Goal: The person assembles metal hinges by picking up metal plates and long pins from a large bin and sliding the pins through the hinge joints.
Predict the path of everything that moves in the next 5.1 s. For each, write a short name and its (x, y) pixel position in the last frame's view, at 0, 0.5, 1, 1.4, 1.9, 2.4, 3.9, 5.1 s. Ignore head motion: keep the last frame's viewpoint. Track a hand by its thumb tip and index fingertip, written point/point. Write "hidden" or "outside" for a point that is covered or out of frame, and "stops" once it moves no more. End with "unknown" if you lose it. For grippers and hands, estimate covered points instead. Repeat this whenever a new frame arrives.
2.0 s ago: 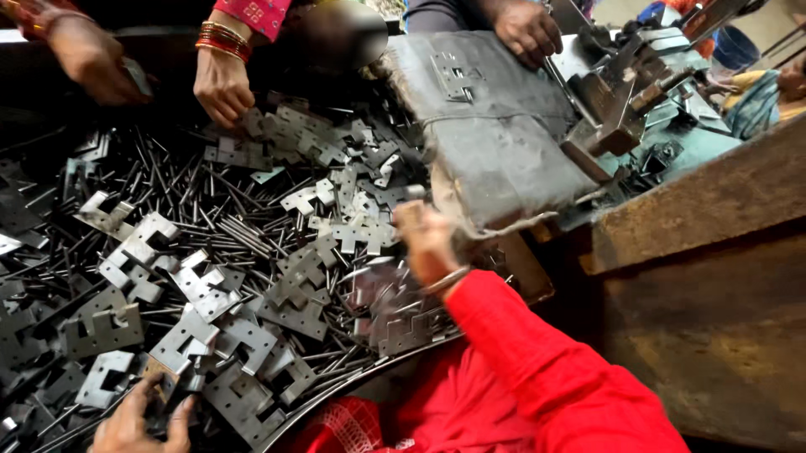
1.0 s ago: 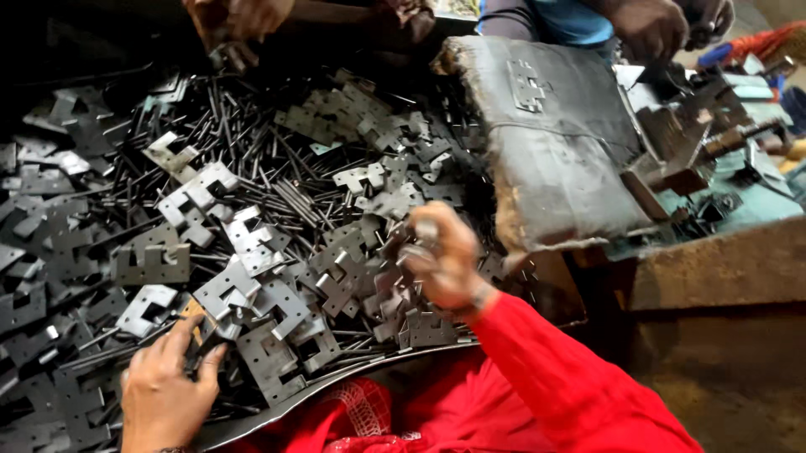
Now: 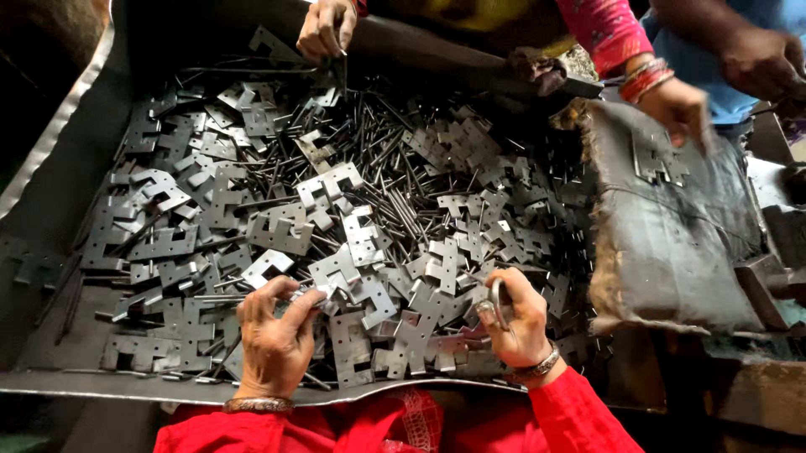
metal ring: (499, 303) (450, 265) (22, 354) hidden hidden hidden hidden hidden
steel hinge plate: (302, 297) (260, 285) (330, 339) (331, 333) (333, 322) (336, 306) (463, 368) (719, 241)
steel hinge plate: hidden hidden hidden hidden hidden (475, 290) (456, 313) (676, 247)
left hand: (311, 311)/(318, 291) (276, 285)/(274, 271) (266, 254)/(256, 244) (216, 302)/(218, 286) (241, 284)/(264, 259) (332, 275)/(326, 257) (398, 307)/(421, 296) (362, 254)/(359, 244)
right hand: (483, 301)/(491, 285) (447, 274)/(432, 233) (25, 368)/outside (109, 323)/(12, 320) (434, 262)/(427, 240) (465, 304)/(475, 266) (472, 330)/(468, 308) (449, 276)/(452, 233)

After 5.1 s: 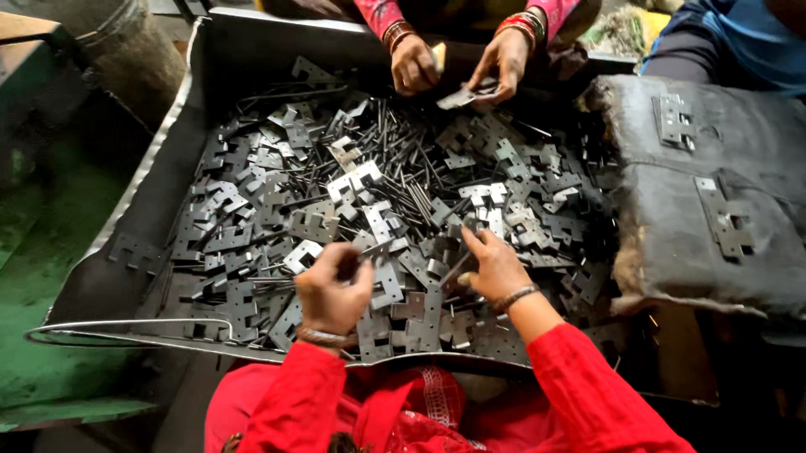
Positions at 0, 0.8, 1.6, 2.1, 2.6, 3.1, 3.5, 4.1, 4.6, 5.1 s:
steel hinge plate: (458, 264) (549, 304) (496, 295) (703, 181) (731, 208) stops
steel hinge plate: hidden (397, 217) (477, 266) (695, 173) (705, 202) stops
steel hinge plate: hidden hidden hidden (382, 233) (339, 234) (335, 222) (332, 214) (472, 286) outside (770, 196)
steel hinge plate: hidden hidden hidden hidden hidden (540, 269) (555, 258) (492, 297) outside (779, 204)
left hand: (360, 260)/(356, 251) (388, 221)/(386, 218) (464, 274)/(454, 258) (365, 250)/(355, 233) (347, 249)/(338, 200) (385, 248)/(384, 246) (342, 216)/(353, 219) (482, 302)/(463, 280) (344, 278)/(311, 254) (338, 276)/(318, 260)
right hand: (464, 277)/(463, 233) (555, 286)/(553, 277) (508, 312)/(500, 277) (708, 198)/(716, 169) (465, 248)/(464, 200) (535, 270)/(536, 260) (558, 285)/(564, 263) (492, 324)/(489, 281) (800, 217)/outside (717, 214)/(719, 200)

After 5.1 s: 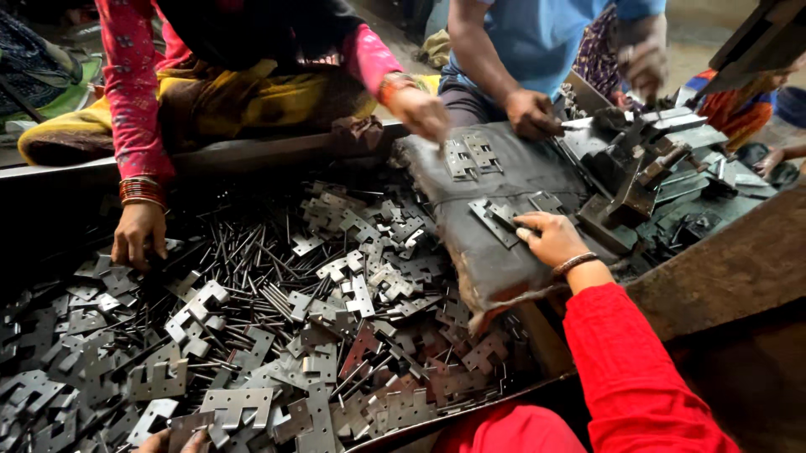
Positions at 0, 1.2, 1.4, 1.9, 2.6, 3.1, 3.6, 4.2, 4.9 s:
steel hinge plate: hidden (221, 440) (216, 439) outside (308, 368) (354, 384) (559, 185) (545, 228) (545, 228)
steel hinge plate: hidden hidden (379, 348) (434, 330) (418, 335) (368, 384) (565, 190) (567, 224) hidden
steel hinge plate: hidden hidden hidden hidden hidden hidden hidden (396, 387) (418, 352)
left hand: (216, 426)/(184, 420) (213, 452)/outside outside outside/(189, 395) (332, 364)/(330, 362) (365, 380)/(376, 363) (258, 401)/(217, 391) (259, 398)/(255, 392) (202, 374)/(207, 366)
right hand: (520, 228)/(517, 216) (385, 354)/(376, 323) (385, 361)/(383, 347) (438, 347)/(437, 326) (423, 345)/(414, 324) (395, 408)/(374, 371) (569, 213)/(566, 185) (410, 398)/(401, 381) (428, 352)/(404, 317)

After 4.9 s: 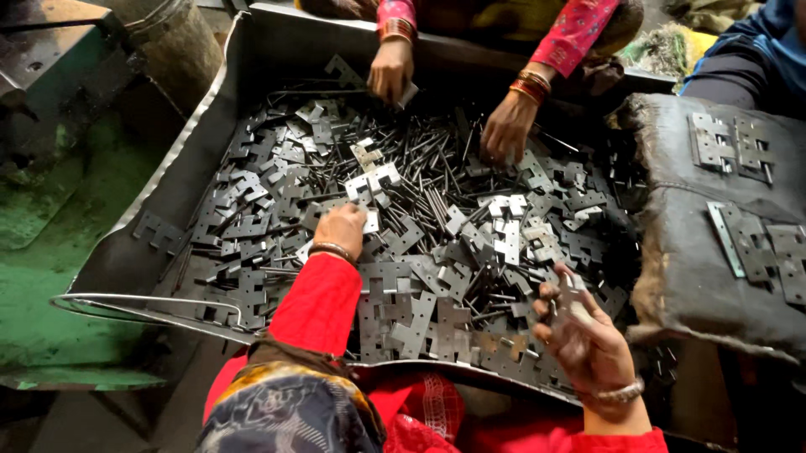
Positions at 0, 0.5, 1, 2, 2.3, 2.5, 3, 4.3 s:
steel hinge plate: (569, 302) (546, 305) (508, 297) (757, 211) (778, 234) stops
steel hinge plate: (366, 221) (372, 231) (403, 290) (759, 202) (751, 231) (751, 231) (751, 231) hidden
steel hinge plate: hidden hidden hidden hidden (408, 221) (351, 229) hidden (572, 248)
steel hinge plate: hidden hidden hidden hidden hidden (447, 260) (469, 270) (579, 266)
left hand: (354, 225)/(359, 221) (367, 226)/(371, 224) (413, 275)/(423, 267) (379, 255)/(374, 232) (373, 238)/(368, 227) (354, 251)/(345, 217) (350, 246)/(354, 240) (389, 328)/(392, 276)
right hand: (569, 310)/(558, 268) (553, 290)/(528, 272) (504, 309)/(508, 282) (762, 227)/(761, 205) (544, 263)/(525, 241) (481, 289)/(444, 267) (473, 301)/(466, 250) (573, 288)/(575, 251)

